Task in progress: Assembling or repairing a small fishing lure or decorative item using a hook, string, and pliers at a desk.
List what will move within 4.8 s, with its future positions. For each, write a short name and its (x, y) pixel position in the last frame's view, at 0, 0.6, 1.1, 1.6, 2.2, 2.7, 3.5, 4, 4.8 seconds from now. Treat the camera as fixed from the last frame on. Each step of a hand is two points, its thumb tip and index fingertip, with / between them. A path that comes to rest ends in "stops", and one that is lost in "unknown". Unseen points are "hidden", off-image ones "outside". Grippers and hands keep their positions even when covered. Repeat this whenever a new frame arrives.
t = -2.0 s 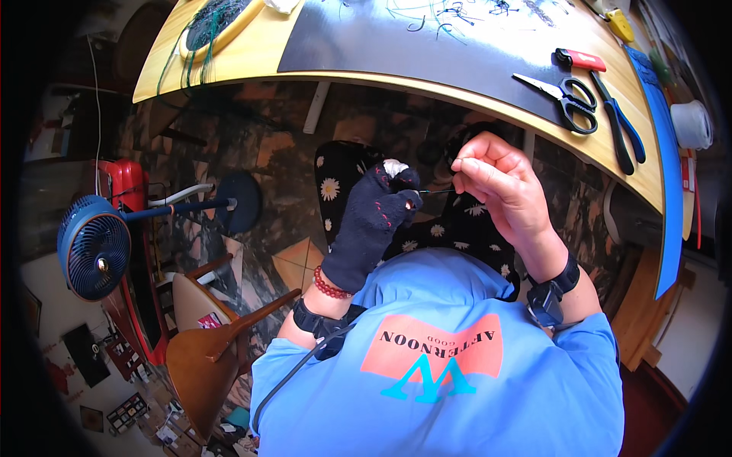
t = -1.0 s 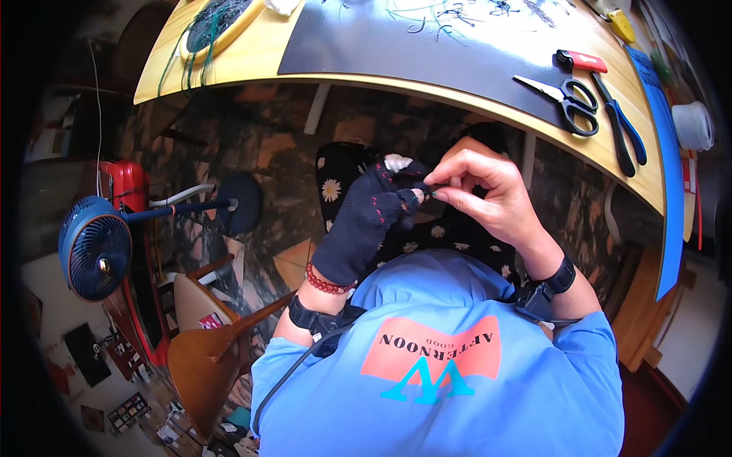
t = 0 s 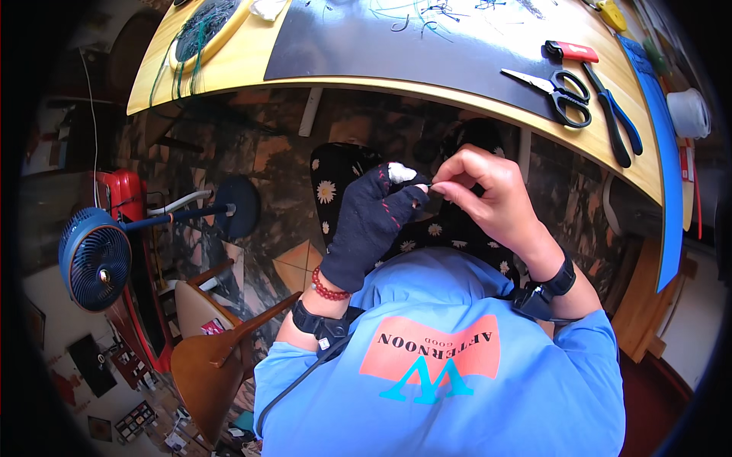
right hand: (442, 189)/(447, 182) (444, 181)/(439, 187) (433, 194)/(433, 195) (448, 192)/(448, 198) (453, 187)/(456, 192) (442, 195)/(446, 194) (455, 183)/(460, 177) (458, 179)/(463, 175) (454, 192)/(457, 188)

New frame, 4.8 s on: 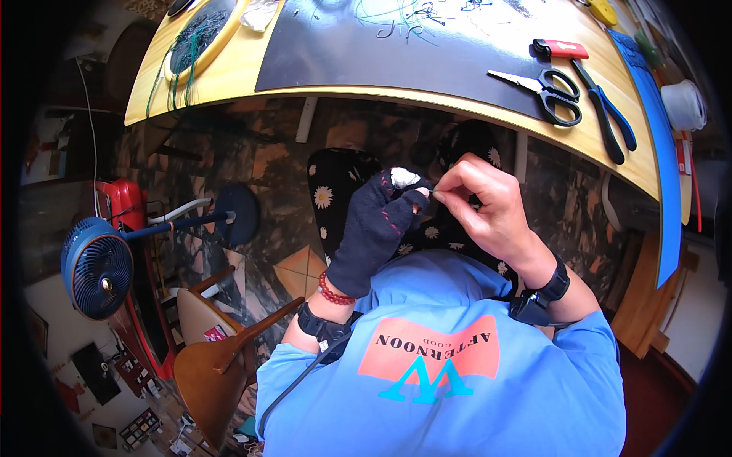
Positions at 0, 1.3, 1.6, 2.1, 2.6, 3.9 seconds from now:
fishing hook with green string: (431, 191) (402, 170) (393, 172) (397, 173) (402, 173) (404, 180)
blue and black pliers: (603, 109) (639, 139) (452, 190) (443, 183) (438, 185) (447, 195)
left hand: (421, 192)/(424, 191) (383, 181)/(383, 184) (377, 184)/(377, 182) (382, 182)/(380, 179) (390, 182)/(390, 185) (348, 178)/(358, 210)
right hand: (446, 194)/(450, 190) (612, 146)/(610, 141) (454, 208)/(458, 195) (450, 197)/(450, 191) (437, 203)/(455, 198) (439, 205)/(455, 206)

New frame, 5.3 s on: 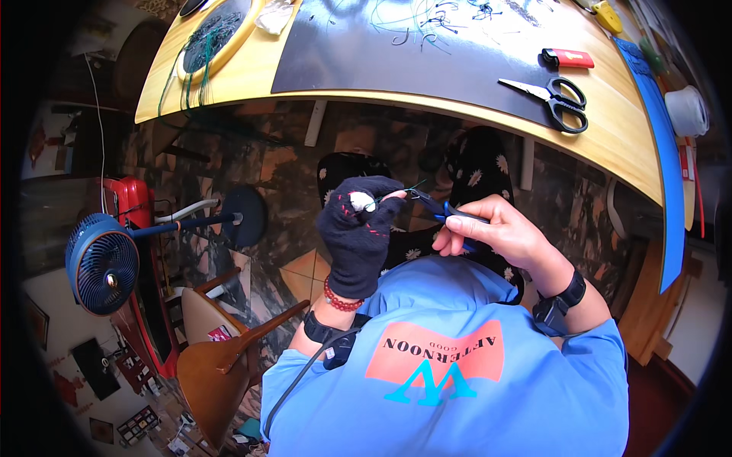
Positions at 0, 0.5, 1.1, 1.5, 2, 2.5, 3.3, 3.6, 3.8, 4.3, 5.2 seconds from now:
fishing hook with green string: (412, 192) (413, 199) (408, 195) (415, 203) (407, 193) (429, 203) (436, 193) (435, 193) stops
blue and black pliers: (448, 214) (448, 210) (449, 216) (447, 220) (446, 217) (454, 170) (456, 171) (453, 169) (453, 169) (448, 171) (454, 162)
left hand: (399, 194)/(391, 189) (399, 199)/(396, 195) (395, 205)/(396, 202) (402, 220)/(407, 216) (401, 201)/(390, 203) (420, 206)/(411, 210) (427, 192)/(414, 200) (428, 187)/(410, 198) (428, 186)/(409, 197) (429, 187)/(411, 194) (439, 216)/(438, 224)
right hand: (450, 221)/(450, 247) (452, 214)/(448, 242) (456, 221)/(459, 253) (449, 221)/(463, 256) (451, 216)/(456, 252) (440, 207)/(443, 197) (450, 197)/(451, 188) (449, 198)/(451, 187) (447, 197)/(450, 187) (442, 198)/(443, 191) (442, 189)/(451, 183)

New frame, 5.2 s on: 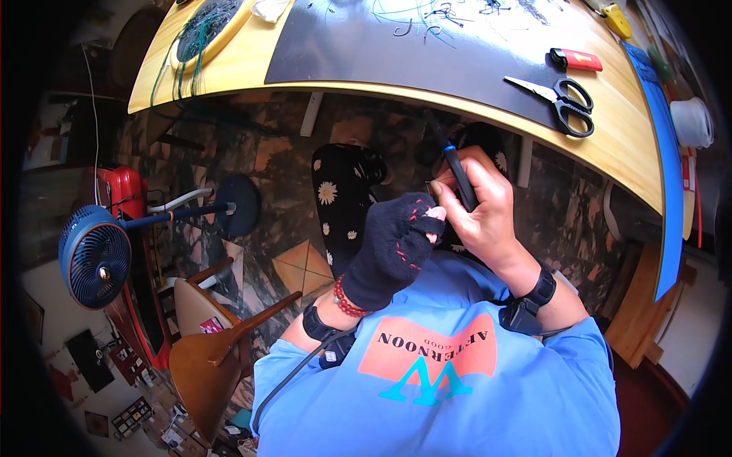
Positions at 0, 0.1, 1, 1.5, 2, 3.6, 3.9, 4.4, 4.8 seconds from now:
fishing hook with green string: (429, 186) (429, 187) (425, 200) (399, 182) (400, 181) (354, 224) (343, 239) (361, 218) (370, 210)
blue and black pliers: (453, 160) (453, 160) (439, 184) (457, 189) (445, 198) (448, 212) (434, 213) (428, 207) (430, 206)
left hand: (435, 216)/(435, 224) (434, 217)/(433, 228) (412, 205)/(412, 199) (381, 184)/(381, 185) (383, 185)/(389, 186) (304, 208)/(315, 242) (285, 216)/(299, 251) (302, 190)/(313, 236) (307, 183)/(319, 232)
right hand: (439, 187)/(449, 182) (440, 188)/(449, 183) (438, 202)/(442, 192) (465, 207)/(463, 194) (448, 211)/(444, 229) (443, 233)/(432, 226) (435, 232)/(435, 216) (447, 208)/(445, 196) (451, 201)/(453, 191)

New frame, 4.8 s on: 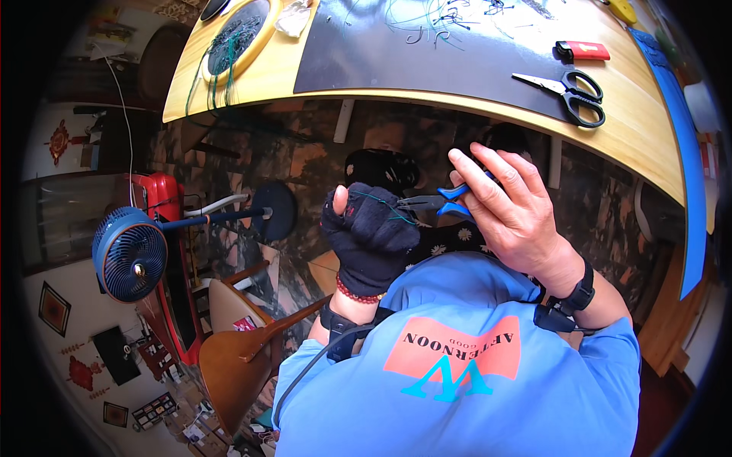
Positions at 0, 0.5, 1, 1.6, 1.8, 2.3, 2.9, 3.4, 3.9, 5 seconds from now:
fishing hook with green string: (395, 207) (400, 201) (419, 196) (427, 195) (428, 193) (436, 190) (467, 173) (452, 182) (447, 187) (436, 168)
blue and black pliers: (452, 202) (448, 203) (475, 210) (476, 211) (476, 208) (484, 204) (514, 194) (494, 200) (487, 204) (625, 105)
left hand: (336, 183)/(348, 227) (342, 182)/(355, 232) (353, 172)/(363, 199) (351, 168)/(355, 197) (346, 169)/(353, 196) (336, 172)/(346, 197) (336, 188)/(331, 173) (436, 198)/(431, 175) (428, 195)/(428, 184) (421, 181)/(421, 170)
right hand: (473, 198)/(474, 188) (473, 215)/(472, 197) (474, 232)/(494, 220) (472, 227)/(487, 220) (472, 224)/(485, 218) (481, 218)/(493, 214) (508, 210)/(527, 209) (492, 216)/(502, 223) (486, 220)/(495, 232) (628, 125)/(641, 121)

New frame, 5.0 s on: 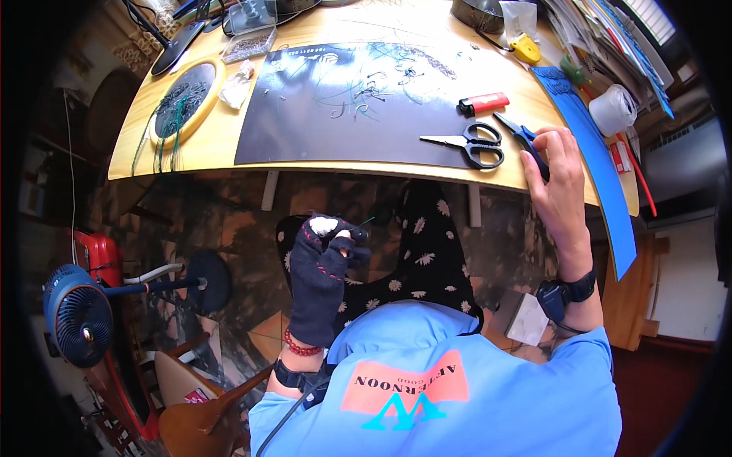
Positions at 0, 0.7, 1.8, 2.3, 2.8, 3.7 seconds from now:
fishing hook with green string: (361, 226) (363, 227) (370, 233) (369, 235) (373, 239) (358, 241)
black-handled scissors: (469, 144) (468, 141) (402, 250) (401, 250) (403, 253) (482, 154)
left hand: (349, 239)/(348, 229) (357, 237)/(346, 229) (366, 245)/(357, 234) (366, 244)/(358, 234) (364, 246)/(359, 240) (349, 246)/(346, 243)
right hand: (530, 155)/(542, 148) (494, 148)/(479, 130) (415, 259)/(406, 248) (412, 263)/(405, 249) (414, 266)/(406, 253) (496, 161)/(501, 145)

